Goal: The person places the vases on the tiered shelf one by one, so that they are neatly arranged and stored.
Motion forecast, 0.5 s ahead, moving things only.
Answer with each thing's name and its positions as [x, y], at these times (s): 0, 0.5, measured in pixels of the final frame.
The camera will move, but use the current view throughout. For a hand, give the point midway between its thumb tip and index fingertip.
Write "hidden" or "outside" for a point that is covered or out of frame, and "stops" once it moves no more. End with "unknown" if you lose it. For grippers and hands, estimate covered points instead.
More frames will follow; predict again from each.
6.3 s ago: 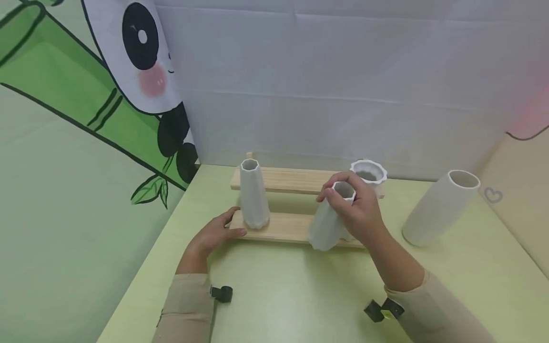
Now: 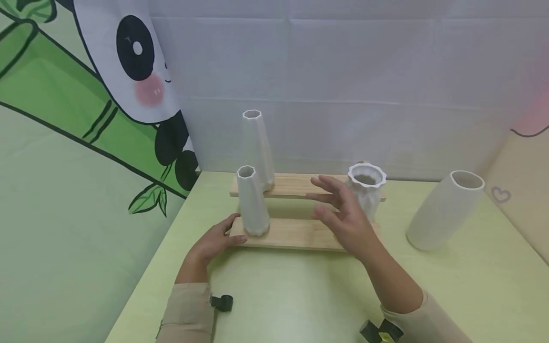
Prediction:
right hand: [309, 192] [334, 214]

